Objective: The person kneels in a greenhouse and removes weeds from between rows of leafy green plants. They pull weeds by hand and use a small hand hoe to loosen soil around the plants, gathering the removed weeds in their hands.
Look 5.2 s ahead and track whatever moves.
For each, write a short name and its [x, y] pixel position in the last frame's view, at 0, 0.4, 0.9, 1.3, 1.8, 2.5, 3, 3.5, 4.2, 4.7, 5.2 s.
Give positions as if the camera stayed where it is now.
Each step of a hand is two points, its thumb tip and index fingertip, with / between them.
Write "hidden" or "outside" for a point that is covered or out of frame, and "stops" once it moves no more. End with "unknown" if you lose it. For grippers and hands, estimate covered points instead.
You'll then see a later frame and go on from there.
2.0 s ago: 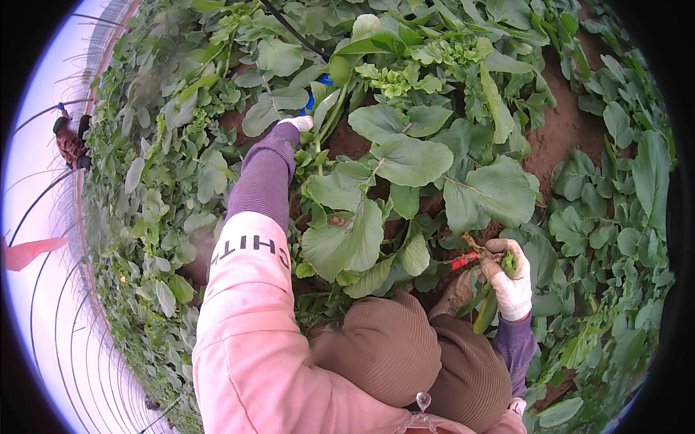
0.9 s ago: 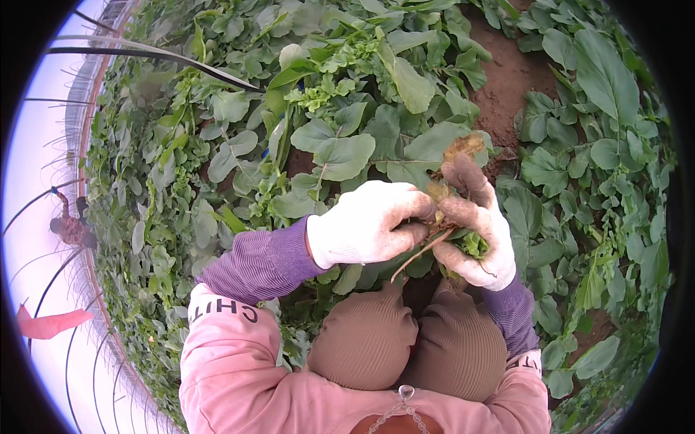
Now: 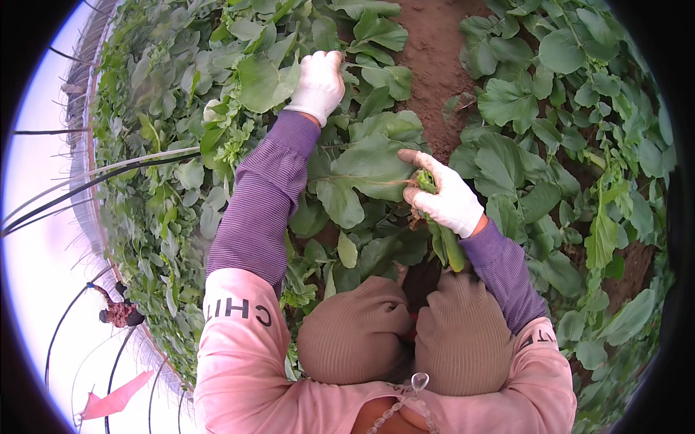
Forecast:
bunch of weeds and withered leaves: [431, 208] [435, 210] [442, 205] [449, 194] [462, 185] [466, 177] [464, 174] [465, 163] [465, 182] [453, 177] [443, 181]
left hand: [338, 64]/[340, 57] [321, 84]/[319, 83] [326, 85]/[324, 84] [329, 88]/[324, 82] [346, 81]/[342, 69] [340, 73]/[346, 66] [383, 107]/[393, 97] [439, 163]/[461, 146] [246, 160]/[247, 151] [230, 147]/[229, 141] [234, 136]/[241, 129]
right hand: [412, 195]/[402, 159] [415, 198]/[404, 166] [424, 192]/[416, 159] [438, 173]/[436, 144] [463, 158]/[462, 129] [471, 151]/[475, 121] [466, 153]/[466, 129] [467, 158]/[475, 110] [463, 169]/[459, 150] [458, 170]/[454, 150] [445, 180]/[442, 159]

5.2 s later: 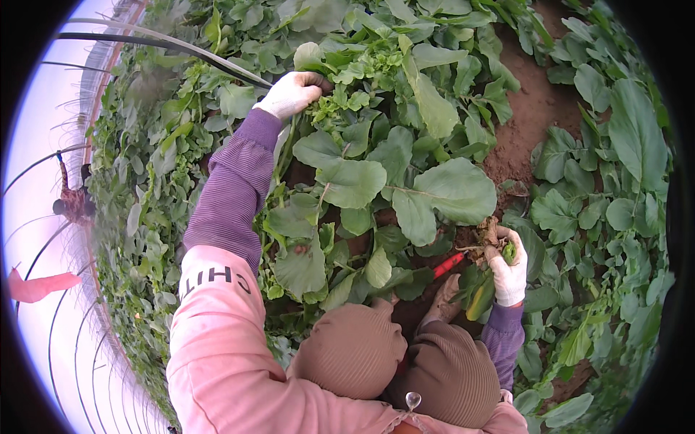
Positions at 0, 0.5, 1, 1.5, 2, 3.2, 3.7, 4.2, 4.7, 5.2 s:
bunch of weeds and withered leaves: [486, 250] [477, 254] [469, 253] [463, 255] [477, 251] [531, 255] [530, 254] [525, 251] [519, 251] [520, 256]
left hand: [318, 92]/[325, 90] [331, 154]/[330, 139] [337, 135]/[335, 126] [329, 139]/[326, 132] [281, 205]/[280, 195] [407, 225]/[394, 205] [419, 80]/[431, 69] [387, 148]/[393, 126] [370, 153]/[364, 148] [412, 248]/[447, 225]
right hand: [490, 250]/[494, 231] [479, 251]/[481, 234] [465, 255]/[464, 237] [457, 258]/[459, 240] [475, 250]/[479, 228] [558, 253]/[571, 249] [553, 249]/[564, 242] [548, 247]/[558, 239] [539, 247]/[550, 236] [530, 252]/[541, 233]

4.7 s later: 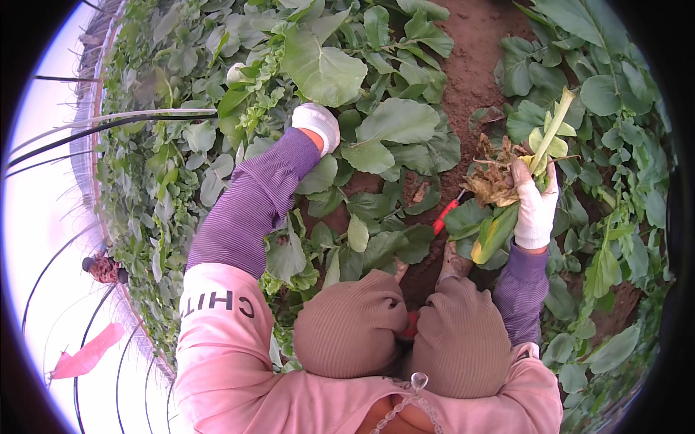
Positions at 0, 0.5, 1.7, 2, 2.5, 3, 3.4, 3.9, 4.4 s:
bunch of weeds and withered leaves: [503, 179] [502, 184] [502, 173] [494, 171] [488, 175] [482, 164] [487, 165] [485, 167] [502, 157]
left hand: [325, 136]/[320, 133] [375, 210]/[400, 176] [330, 43]/[337, 39] [349, 89]/[342, 89] [357, 75]/[350, 69] [440, 197]/[459, 186] [339, 20]/[344, 14] [358, 30]/[355, 23] [465, 153]/[463, 138]
right hand: [520, 167]/[536, 152] [508, 176]/[520, 151] [510, 161]/[515, 145] [496, 162]/[501, 143] [491, 167]/[499, 147] [474, 174]/[477, 149] [492, 162]/[494, 146] [489, 162]/[491, 146] [519, 149]/[525, 140]

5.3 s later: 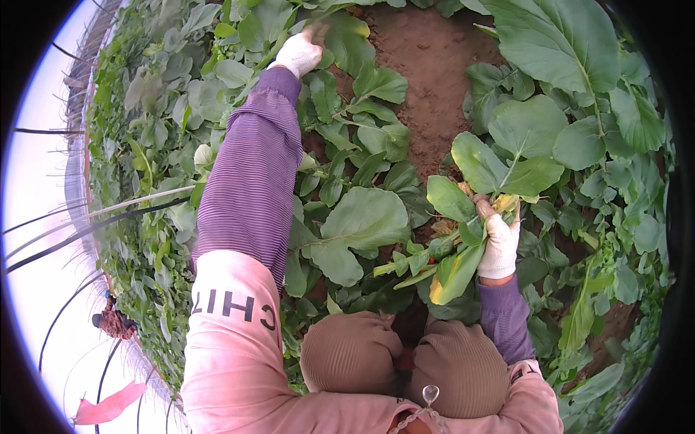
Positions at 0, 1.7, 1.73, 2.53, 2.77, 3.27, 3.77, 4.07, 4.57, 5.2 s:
bunch of weeds and withered leaves: [476, 208] [467, 198] [468, 199] [471, 207] [471, 201] [490, 193] [440, 339] [422, 362] outside hidden
left hand: [320, 46]/[318, 23] [313, 60]/[329, 53] [310, 60]/[323, 55] [307, 14]/[293, 12] [348, 54]/[338, 35] [454, 249]/[459, 218] [256, 356]/[353, 317] [354, 365]/[332, 330] outside/[417, 398] outside/[298, 423]
right hand: [484, 206]/[495, 187] [466, 213]/[477, 185] [466, 214]/[477, 185] [467, 220]/[476, 193] [470, 215]/[483, 189] [477, 217]/[504, 177] [399, 354]/[398, 360] [416, 402]/[494, 334] outside/[456, 432] unknown

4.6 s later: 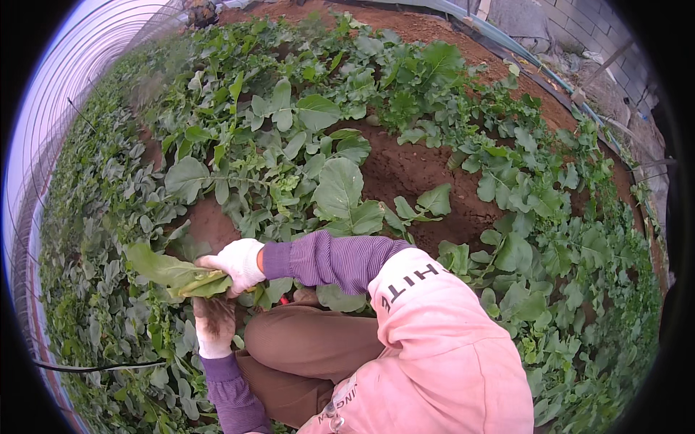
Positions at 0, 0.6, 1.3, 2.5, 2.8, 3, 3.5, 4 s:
red-handled hand hoe: [283, 299] [283, 299] [283, 299] [243, 262] [236, 242] [264, 264] [249, 260] [246, 270]
left hand: [197, 301]/[205, 275] [181, 333]/[179, 314] [181, 375]/[172, 355] [191, 376]/[194, 370] [188, 373]/[190, 362] [191, 369]/[196, 368] [200, 371]/[198, 363] [197, 369]/[189, 352]
right hand: [241, 291]/[209, 261] [356, 111]/[354, 100] [279, 284]/[278, 277] [239, 273]/[243, 258] [240, 253]/[237, 238] [269, 277]/[263, 261] [251, 271]/[247, 253] [251, 285]/[248, 267]

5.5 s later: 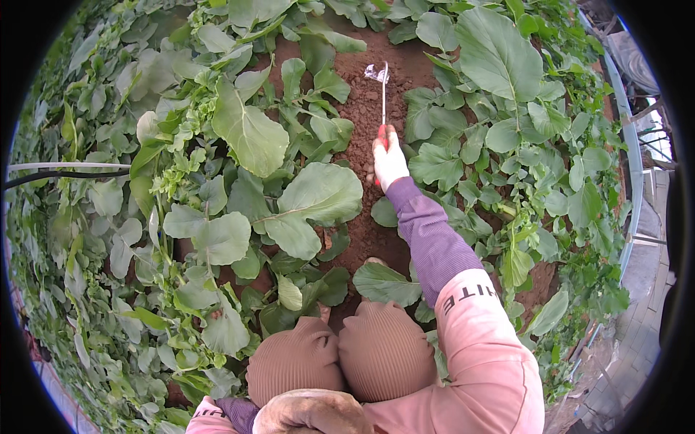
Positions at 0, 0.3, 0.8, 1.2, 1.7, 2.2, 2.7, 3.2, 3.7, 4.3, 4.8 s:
red-handled hand hoe: [383, 126] [363, 75] [375, 129] [406, 81] [394, 141] [370, 105] [374, 53] [388, 140] [399, 240] [400, 277] [388, 247]
left hand: outside [298, 432]/[338, 428] outside/[341, 429] [296, 413]/[339, 404] [288, 411]/[331, 403] [292, 398]/[337, 385] [296, 398]/[341, 382] outside/[348, 431] outside outside/[322, 428] outside
right hand: [375, 141]/[389, 127] [353, 89]/[366, 78] [376, 150]/[384, 131] [399, 95]/[410, 84] [391, 155]/[402, 140] [363, 122]/[377, 107] [366, 64]/[378, 57] [390, 163]/[397, 145] [412, 263]/[414, 235] [406, 293]/[405, 261] [389, 265]/[396, 236]

